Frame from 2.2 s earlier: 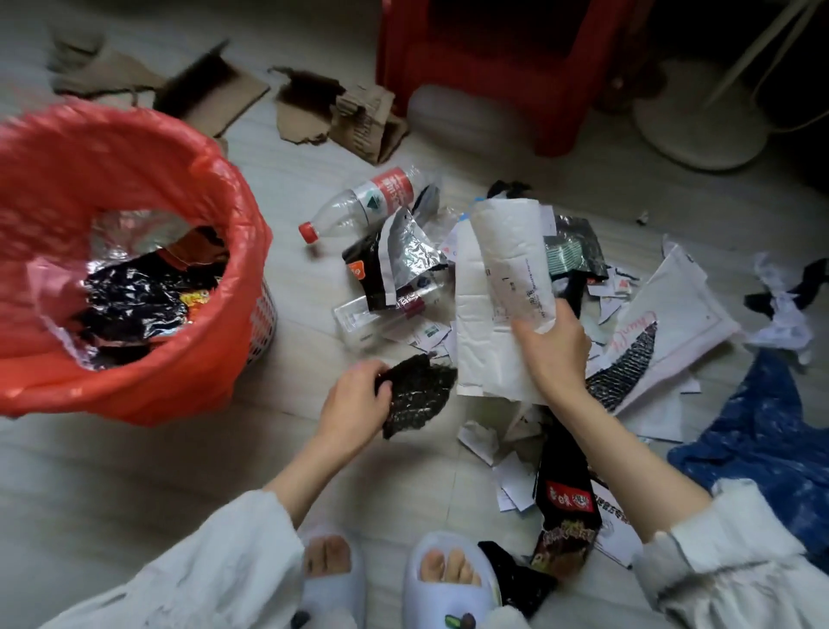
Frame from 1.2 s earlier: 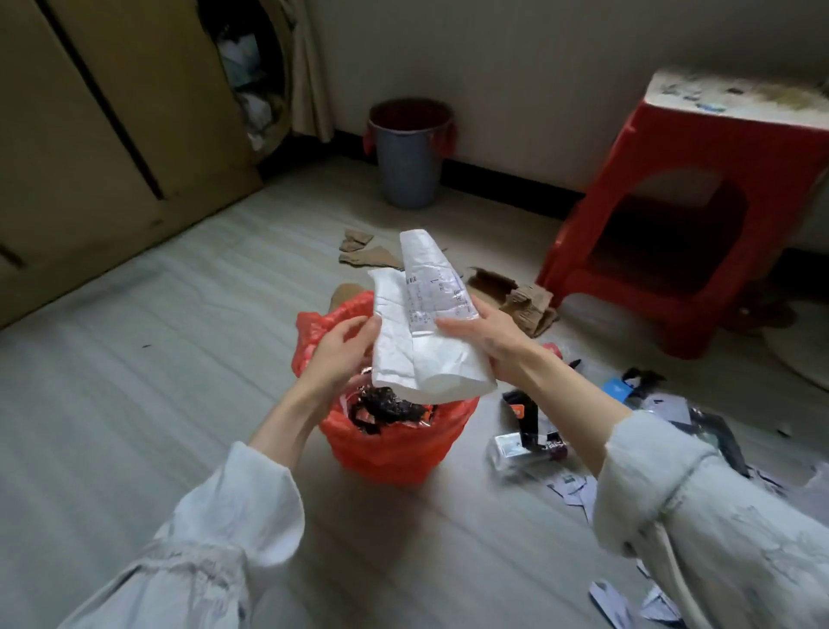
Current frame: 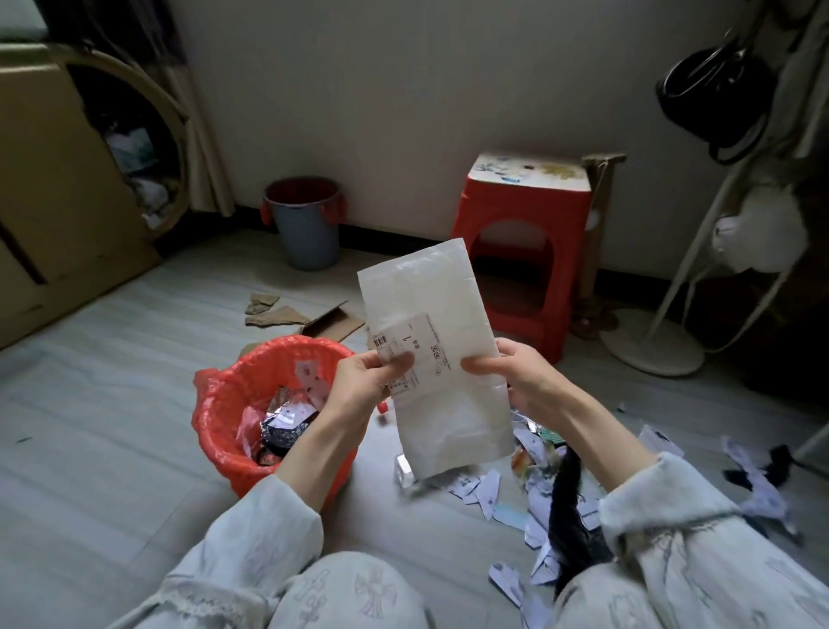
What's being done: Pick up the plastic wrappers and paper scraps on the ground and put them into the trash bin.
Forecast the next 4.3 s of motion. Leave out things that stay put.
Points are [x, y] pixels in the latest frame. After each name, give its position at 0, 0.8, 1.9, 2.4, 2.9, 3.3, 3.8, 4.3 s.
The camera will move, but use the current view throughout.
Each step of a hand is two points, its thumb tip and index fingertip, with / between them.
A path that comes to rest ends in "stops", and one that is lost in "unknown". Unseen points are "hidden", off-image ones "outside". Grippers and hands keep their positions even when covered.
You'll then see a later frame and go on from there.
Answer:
white padded mailer: [434, 357] [454, 375] [416, 400] [437, 352] [431, 370] [418, 382] [348, 360] [333, 370]
left hand: [421, 356]/[421, 355] [420, 399]/[425, 351] [387, 421]/[386, 400] [426, 371]/[423, 336] [417, 368]/[427, 348] [408, 400]/[407, 355] [334, 362]/[329, 337] [326, 462]/[337, 451]
right hand: [459, 370]/[459, 357] [473, 381]/[456, 366] [422, 442]/[422, 391] [433, 346]/[458, 340] [413, 396]/[420, 352] [416, 403]/[432, 360] [349, 371]/[363, 339] [321, 356]/[344, 352]

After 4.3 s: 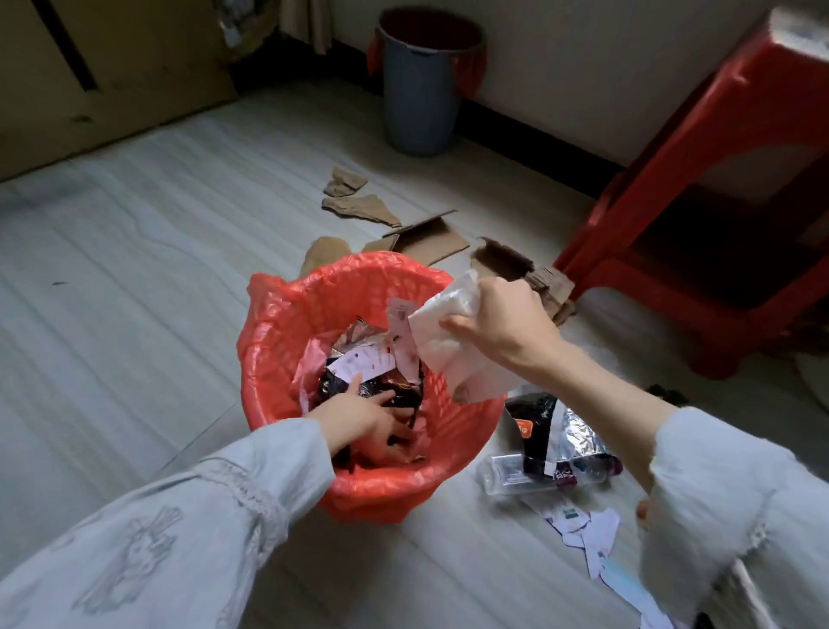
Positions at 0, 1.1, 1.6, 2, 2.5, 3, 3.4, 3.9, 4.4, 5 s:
white padded mailer: [456, 337] [402, 404] [431, 387] stops
bunch of white paper scraps: [567, 520] [567, 520] [567, 520] [567, 520] [580, 522] [564, 546] [586, 491] [381, 363] [389, 418] hidden
folded white paper scraps: [600, 538] [600, 538] [600, 538] [600, 538] [593, 534] [583, 576] [623, 526] [447, 381] [418, 410] hidden
black and silver foil wrapper: [551, 434] [551, 434] [551, 434] [551, 434] [551, 434] [551, 434] [551, 434] [551, 434] [551, 434] [571, 425]
left hand: [405, 452]/[418, 432] [371, 441]/[384, 428] [416, 394]/[435, 387] [597, 519]/[613, 511] [564, 531]/[579, 506] [564, 541]/[561, 530] [573, 492]/[585, 477] [382, 370]/[373, 335] [529, 416]/[548, 391] [572, 462]/[561, 393]
right hand: [444, 312]/[482, 315] [409, 379]/[410, 367] [483, 389]/[486, 378] [680, 534]/[668, 510] [588, 545]/[599, 500] [592, 607]/[589, 581] [607, 520]/[605, 512] [438, 387]/[447, 339] [587, 451]/[576, 433] [624, 433]/[624, 448]

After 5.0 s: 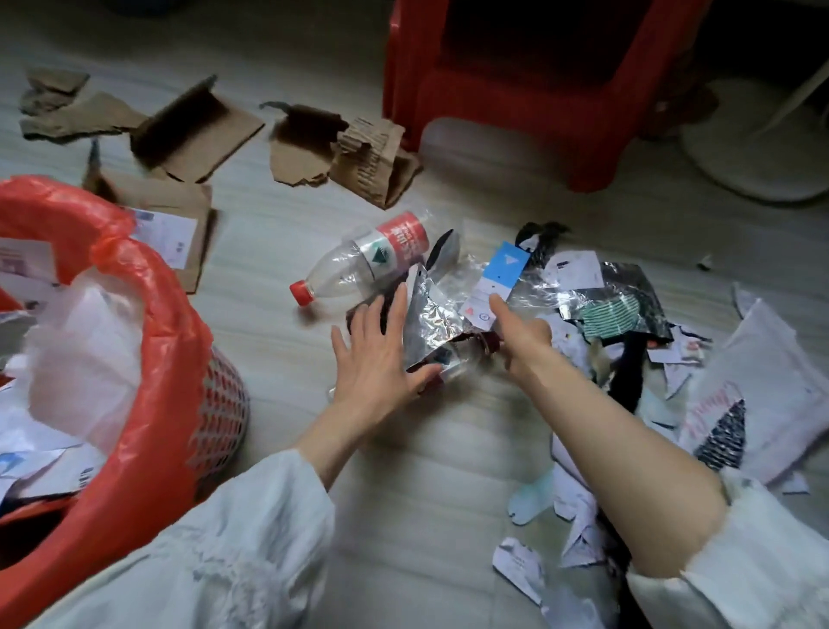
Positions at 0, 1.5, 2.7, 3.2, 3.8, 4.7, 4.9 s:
black and silver foil wrapper: [421, 318] outside hidden hidden hidden hidden hidden
clear plastic bag: [518, 293] hidden outside outside hidden hidden hidden
left hand: [434, 361]/[397, 283] outside outside outside unknown

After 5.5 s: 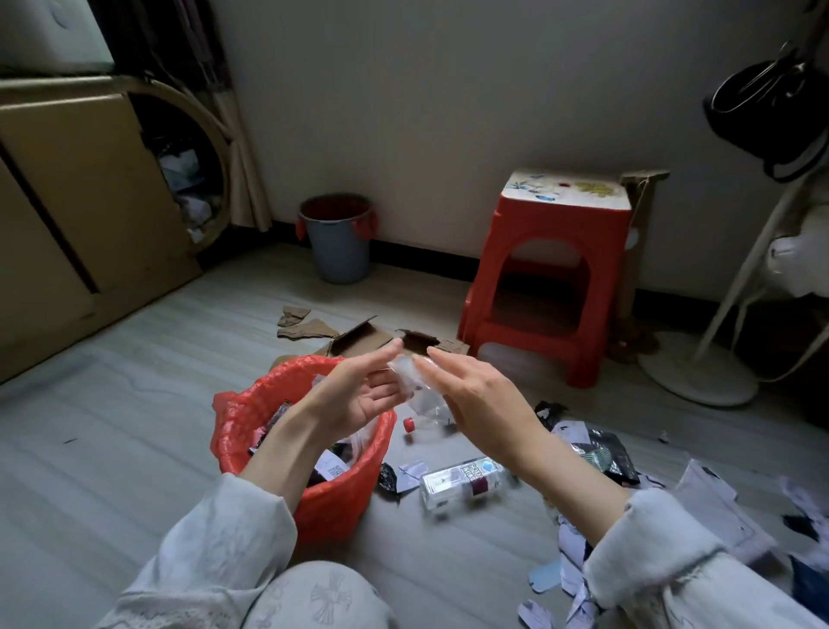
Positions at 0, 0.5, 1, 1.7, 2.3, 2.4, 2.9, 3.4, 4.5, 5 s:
clear plastic bag: [420, 386] [418, 409] [429, 400] [394, 382] [338, 408] [341, 408] [335, 434] [332, 442] [337, 419] [337, 419]
left hand: [407, 352]/[419, 363] [409, 410]/[417, 385] [421, 373]/[430, 378] [386, 388]/[379, 366] [322, 415]/[322, 403] [334, 412]/[334, 402] [320, 437]/[327, 426] [330, 467]/[342, 447] [426, 465]/[444, 445] [401, 520]/[413, 486]
right hand: [448, 397]/[422, 360] [413, 419]/[417, 410] [435, 391]/[435, 390] [405, 379]/[402, 366] [370, 392]/[360, 386] [370, 412]/[359, 402] [331, 433]/[326, 414] [350, 488]/[346, 453] [466, 469]/[452, 453] [513, 554]/[514, 559]

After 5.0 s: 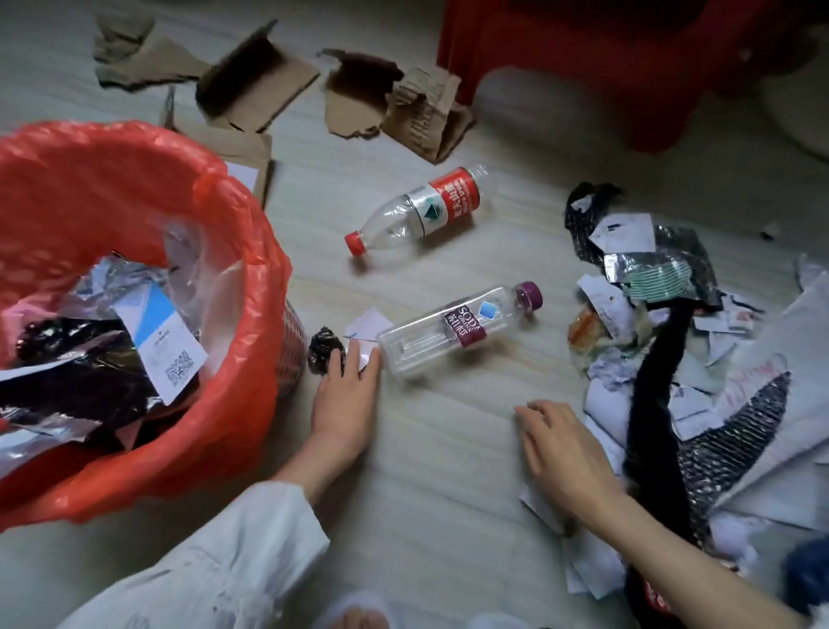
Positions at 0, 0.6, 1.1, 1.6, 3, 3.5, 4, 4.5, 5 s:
white paper and black plastic scraps: [352, 340] [375, 407] [380, 414] [416, 422] outside hidden hidden hidden hidden
pale blue paper tag: [558, 474] [548, 494] [541, 480] [542, 485] hidden hidden hidden hidden hidden
black noodle packet: [654, 599] [654, 599] [654, 599] [654, 599] [654, 599] [673, 618] [657, 616] outside hidden
left hand: [355, 393]/[371, 342] [361, 449]/[380, 386] [368, 466]/[379, 452] [392, 464]/[404, 453] [280, 362]/[308, 310] [575, 523]/[584, 491] [586, 549]/[595, 467] [660, 465]/[681, 368] outside
right hand: [523, 436]/[521, 431] [558, 507]/[550, 482] [534, 491]/[530, 451] [543, 477]/[537, 466] [445, 292]/[435, 299] [637, 536]/[696, 518] [692, 518]/[746, 555] [806, 433]/[791, 436] unknown

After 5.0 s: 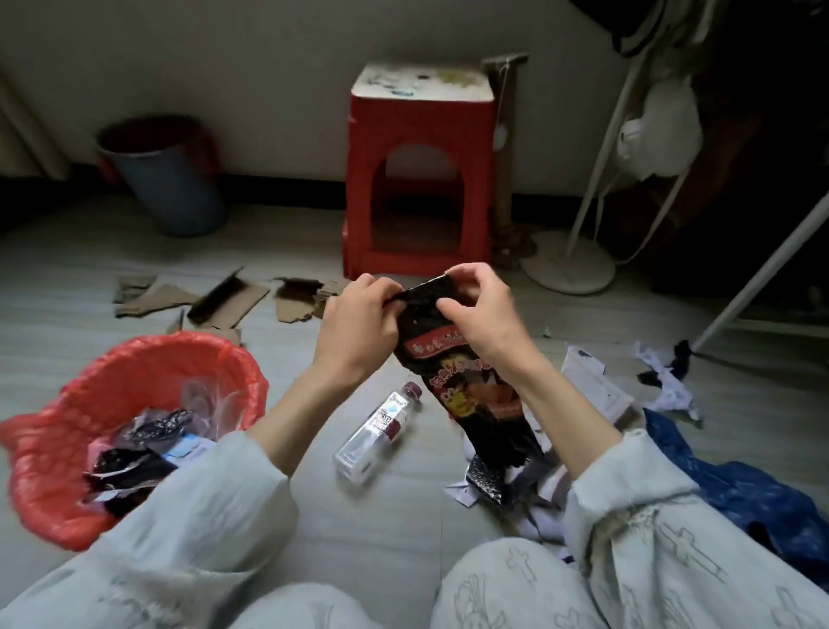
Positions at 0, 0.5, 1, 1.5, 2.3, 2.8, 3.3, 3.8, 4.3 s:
black noodle packet: [464, 376] [426, 374] [402, 396] [349, 388] [293, 331] [160, 347] [196, 403] [192, 403] [128, 391]
left hand: [397, 295]/[400, 289] [373, 291]/[375, 277] [350, 295]/[339, 261] [346, 311]/[348, 290] [305, 341]/[279, 265] [156, 359]/[149, 337] [194, 420]/[206, 406] [170, 420]/[196, 399] [215, 375]/[233, 340]
right hand: [439, 296]/[441, 272] [397, 290]/[403, 240] [380, 318]/[381, 318] [365, 336]/[374, 266] [332, 343]/[311, 324] [244, 378]/[239, 357] [234, 411]/[232, 366] [236, 411]/[232, 368] [312, 397]/[302, 354]

